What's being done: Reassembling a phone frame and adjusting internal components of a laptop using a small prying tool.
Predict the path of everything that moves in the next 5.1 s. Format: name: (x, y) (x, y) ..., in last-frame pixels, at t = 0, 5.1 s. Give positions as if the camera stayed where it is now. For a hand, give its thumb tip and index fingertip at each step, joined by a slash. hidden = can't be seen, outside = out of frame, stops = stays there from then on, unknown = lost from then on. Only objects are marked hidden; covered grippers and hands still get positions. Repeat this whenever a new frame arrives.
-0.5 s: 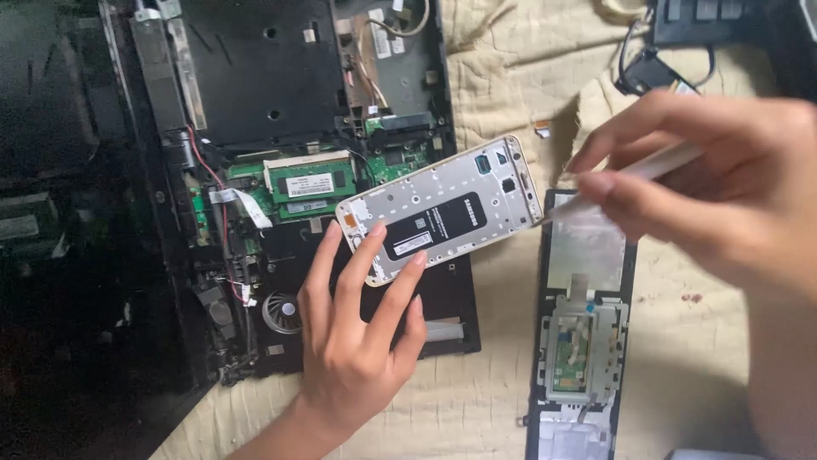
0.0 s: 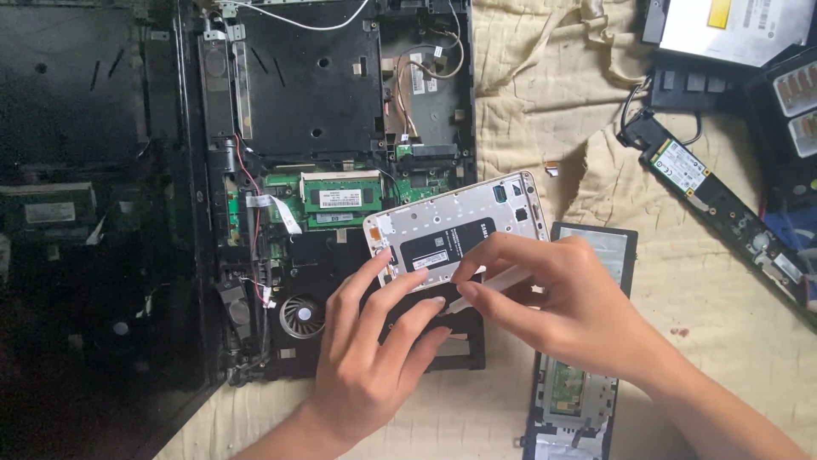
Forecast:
silver Samsung phone frame: (456, 231) (475, 251)
left hand: (445, 328)/(439, 300) outside

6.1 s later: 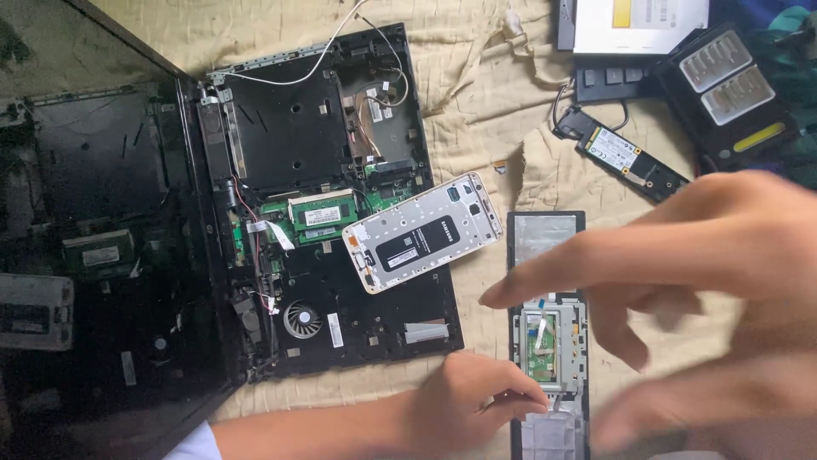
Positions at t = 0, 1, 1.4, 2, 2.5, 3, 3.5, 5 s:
small white screwdriver-like prying tool: hidden (609, 348) (605, 364) (553, 375) (551, 373) (540, 384) (542, 388) (583, 255)
left hand: (532, 410)/(534, 405) (515, 398)/(498, 385) (507, 375)/(502, 371) (513, 376)/(512, 371) (512, 372)/(511, 368) (511, 375)/(508, 374) (510, 379)/(507, 376) (499, 313)/(485, 251)
right hand: (581, 392)/(499, 300) (578, 368)/(585, 357) (571, 392)/(577, 376) (555, 404)/(558, 391) (552, 400)/(558, 387) (540, 406)/(539, 395) (547, 417)/(538, 399) (549, 261)/(565, 252)

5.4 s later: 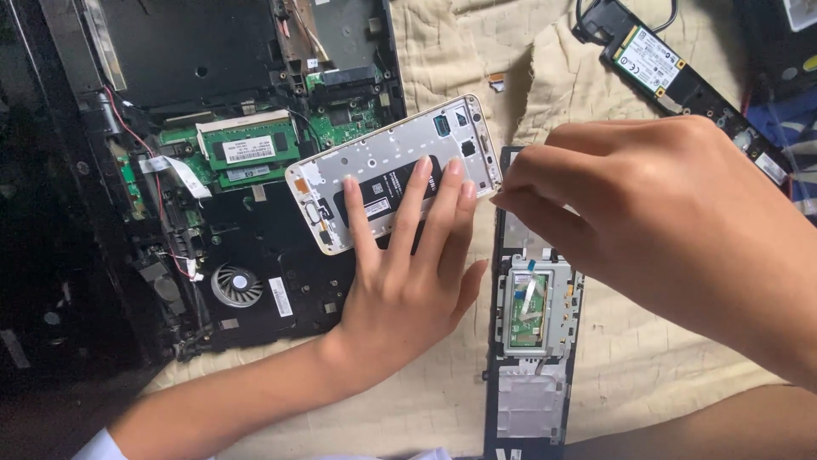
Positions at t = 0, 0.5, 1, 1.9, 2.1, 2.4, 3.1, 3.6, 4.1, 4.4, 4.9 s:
small white screwdriver-like prying tool: (500, 194) hidden hidden hidden hidden hidden hidden (502, 168) (498, 185) hidden hidden
right hand: (527, 206)/(541, 206) (524, 195)/(540, 195) (521, 199)/(531, 193) (518, 200)/(532, 191) (516, 198)/(534, 190) (515, 199)/(531, 188) (535, 203)/(527, 177) (538, 203)/(534, 183) (508, 210)/(521, 164) (533, 219)/(533, 189) (523, 199)/(521, 180)

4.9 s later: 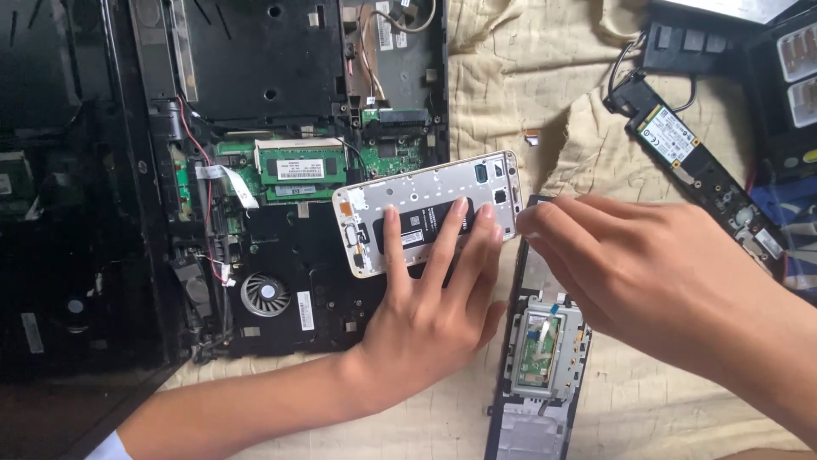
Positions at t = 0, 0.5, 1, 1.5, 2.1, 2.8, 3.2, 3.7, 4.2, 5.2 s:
small white screwdriver-like prying tool: hidden hidden hidden hidden hidden (552, 240) (540, 236) (547, 239) (528, 235) (530, 229)
right hand: (549, 246)/(550, 228) (554, 258)/(552, 239) (555, 258)/(560, 238) (561, 266)/(554, 238) (558, 268)/(558, 240) (564, 261)/(563, 221) (554, 258)/(556, 228) (539, 255)/(553, 223) (551, 247)/(543, 241) (554, 247)/(540, 234)

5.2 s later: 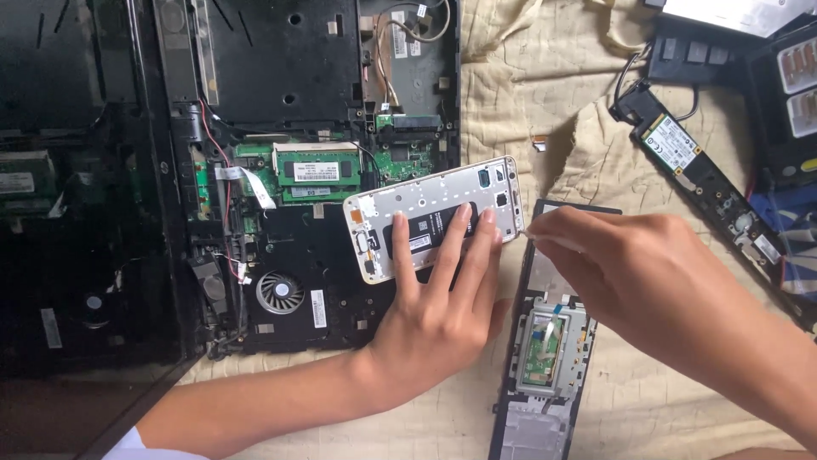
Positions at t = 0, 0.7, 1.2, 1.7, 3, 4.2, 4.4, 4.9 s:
small white screwdriver-like prying tool: (531, 234) (543, 233) (547, 226) (540, 233) (550, 218) (675, 220) (666, 233) (661, 227)
left hand: (503, 291)/(491, 233) (499, 298)/(492, 236) (496, 296)/(492, 237) (497, 299)/(493, 237) (475, 284)/(479, 247) (498, 315)/(503, 242) (504, 311)/(514, 243) (508, 310)/(519, 246)
right hand: (554, 251)/(540, 240) (549, 250)/(549, 224) (549, 248)/(545, 227) (552, 251)/(552, 228) (544, 238)/(536, 225) (651, 214)/(638, 197) (673, 224)/(667, 230) (677, 232)/(701, 257)

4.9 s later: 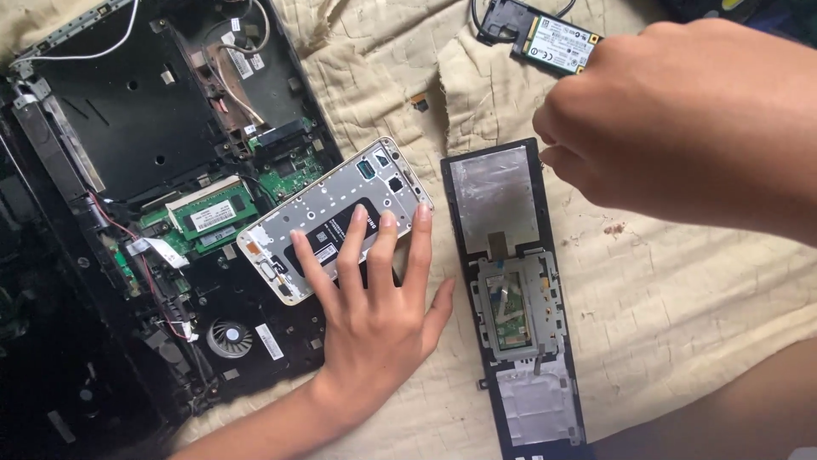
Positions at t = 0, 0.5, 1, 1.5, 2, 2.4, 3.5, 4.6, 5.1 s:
silver Samsung phone frame: (336, 221) (338, 220) (338, 221) (354, 201) (393, 207) (376, 220) (372, 215) stops
small white screwdriver-like prying tool: (555, 140) (559, 135) (561, 130) (544, 126) (518, 131) (446, 247) (438, 252) (445, 243) (446, 239)
left hand: (451, 275)/(424, 210) (455, 276)/(429, 210) (454, 278)/(428, 210) (456, 285)/(433, 208) (427, 312)/(434, 251) (411, 300)/(397, 259) (404, 291)/(401, 280) (389, 287)/(396, 267) (382, 286)/(395, 263)
right hand: (579, 139)/(619, 156) (564, 127)/(594, 141) (571, 132)/(576, 143) (549, 141)/(533, 149) (504, 155)/(489, 163) (460, 273)/(434, 268) (448, 274)/(427, 278) (453, 275)/(432, 275) (458, 272)/(434, 271)

